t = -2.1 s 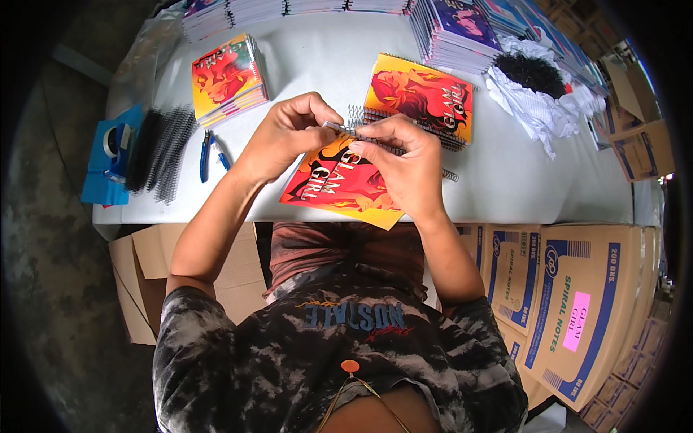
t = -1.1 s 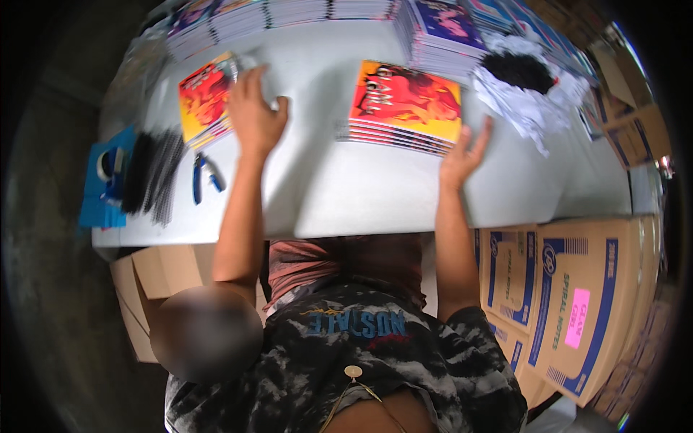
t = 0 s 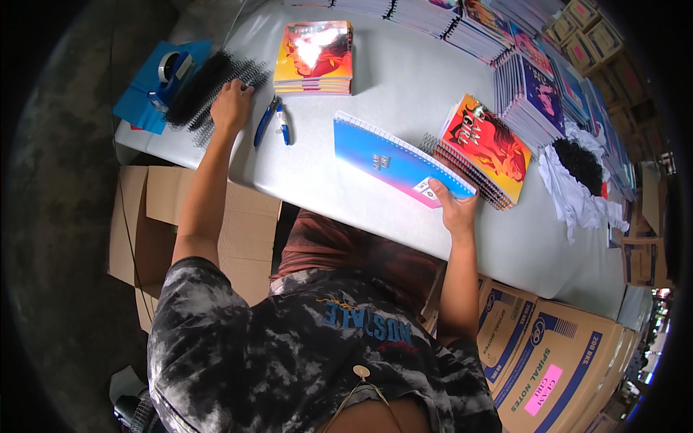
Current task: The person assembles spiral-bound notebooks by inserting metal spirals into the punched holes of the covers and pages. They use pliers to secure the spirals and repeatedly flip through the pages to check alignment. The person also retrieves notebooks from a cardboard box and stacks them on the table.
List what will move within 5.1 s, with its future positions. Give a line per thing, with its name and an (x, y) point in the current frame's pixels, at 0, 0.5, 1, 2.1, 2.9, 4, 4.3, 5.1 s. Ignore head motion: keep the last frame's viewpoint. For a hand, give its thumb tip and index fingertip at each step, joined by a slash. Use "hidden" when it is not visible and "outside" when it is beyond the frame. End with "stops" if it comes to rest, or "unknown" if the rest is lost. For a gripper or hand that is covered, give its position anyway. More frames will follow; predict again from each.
Glam Girl notebook: (398, 165) (405, 163) (402, 158) (396, 170) (369, 193) (373, 164) (369, 163) (409, 200)
black metal spiral coil: hidden (241, 91) (300, 111) (306, 107) (311, 139) (350, 131) (357, 145) (444, 171)
left hand: (252, 88)/(242, 87) (250, 84)/(236, 89) (329, 105)/(325, 121) (370, 121)/(344, 52) (353, 243)/(366, 190) (362, 265)/(393, 211) (362, 274)/(399, 227) (406, 150)/(413, 142)
right hand: (428, 180)/(434, 156) (434, 182)/(438, 161) (432, 175)/(436, 157) (426, 189)/(422, 168) (394, 214)/(396, 191) (392, 199)/(399, 175) (385, 197)/(394, 167) (422, 165)/(430, 159)

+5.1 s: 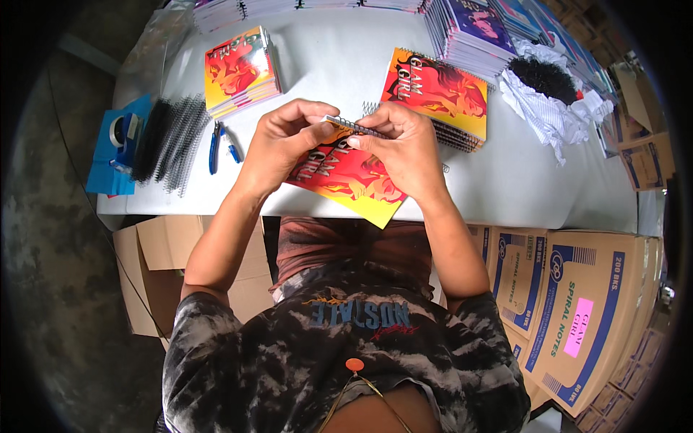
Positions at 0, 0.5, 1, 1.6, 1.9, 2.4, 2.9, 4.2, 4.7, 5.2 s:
Glam Girl notebook: (352, 176) (453, 41) (433, 90) stops
Glam Girl notebook: (238, 67) (238, 67) (241, 60) (327, 147) (334, 143) (339, 142) (334, 144) (316, 174) (321, 186) (314, 180)
black metal spiral coil: (379, 134) (448, 87) (422, 115) stops
black metal spiral coil: hidden hidden hidden hidden (185, 132) (209, 137) (219, 124) (227, 136) (240, 143) (242, 149)
left hand: (328, 129)/(334, 119) (369, 50)/(346, 34) (243, 95)/(232, 65) (201, 126)/(197, 119) (199, 125)/(189, 124) (238, 117)/(246, 126) (252, 111)/(255, 115) (307, 205)/(275, 156) (320, 213)/(286, 146) (305, 200)/(283, 125)
right hand: (352, 137)/(358, 128) (502, 93)/(522, 88) (482, 136)/(513, 139) (369, 150)/(367, 134) (377, 149)/(376, 130) (379, 147)/(378, 127) (377, 149)/(376, 130) (354, 178)/(345, 158) (353, 189)/(340, 170) (333, 188)/(321, 166)

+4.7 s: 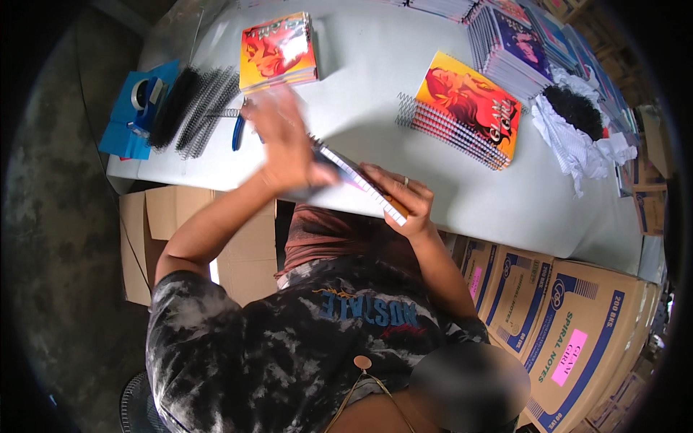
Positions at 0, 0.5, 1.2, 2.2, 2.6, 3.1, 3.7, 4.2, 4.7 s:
Glam Girl notebook: (352, 179) (344, 172) (319, 139) (396, 180) (492, 90) (472, 101) stops
Glam Girl notebook: (276, 48) (276, 48) (276, 48) (276, 48) (276, 48) (276, 48) (292, 76) (374, 150) (382, 137)
black metal spiral coil: (273, 121) (274, 128) (310, 121) (438, 149) (465, 105) (484, 74) stops
left hand: (342, 205)/(318, 132) (329, 190)/(318, 110) (364, 234)/(370, 160) (388, 127)/(395, 124) (446, 36)/(430, 22) (420, 78)/(415, 95) (269, 96)/(274, 89) (297, 141)/(306, 125) (213, 89)/(204, 95)
right hand: (381, 186)/(372, 166) (360, 182)/(353, 158) (353, 183)/(356, 151) (407, 147)/(418, 136) (581, 167)/(584, 148) (515, 133)/(515, 129) (441, 124)/(456, 102) (406, 163)/(408, 152) (418, 157)/(419, 136)

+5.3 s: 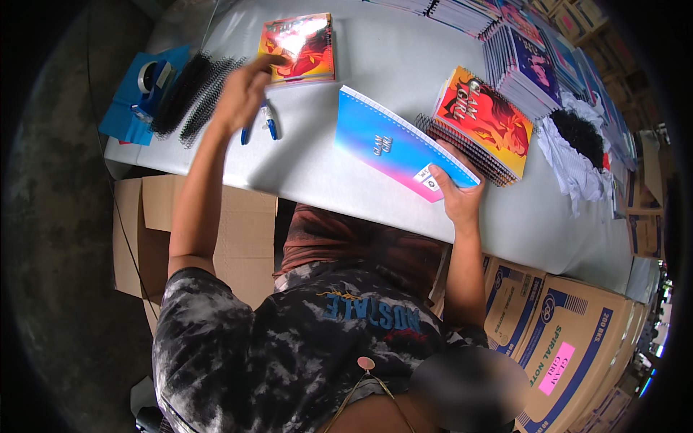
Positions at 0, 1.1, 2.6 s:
Glam Girl notebook: (401, 146) (399, 155) (374, 178)
black metal spiral coil: (247, 87) (289, 104) (296, 110)
left hand: (279, 71)/(279, 66) (330, 103)/(334, 89) (353, 200)/(340, 134)
right hand: (432, 166)/(438, 145) (431, 172)/(434, 153) (392, 193)/(393, 170)

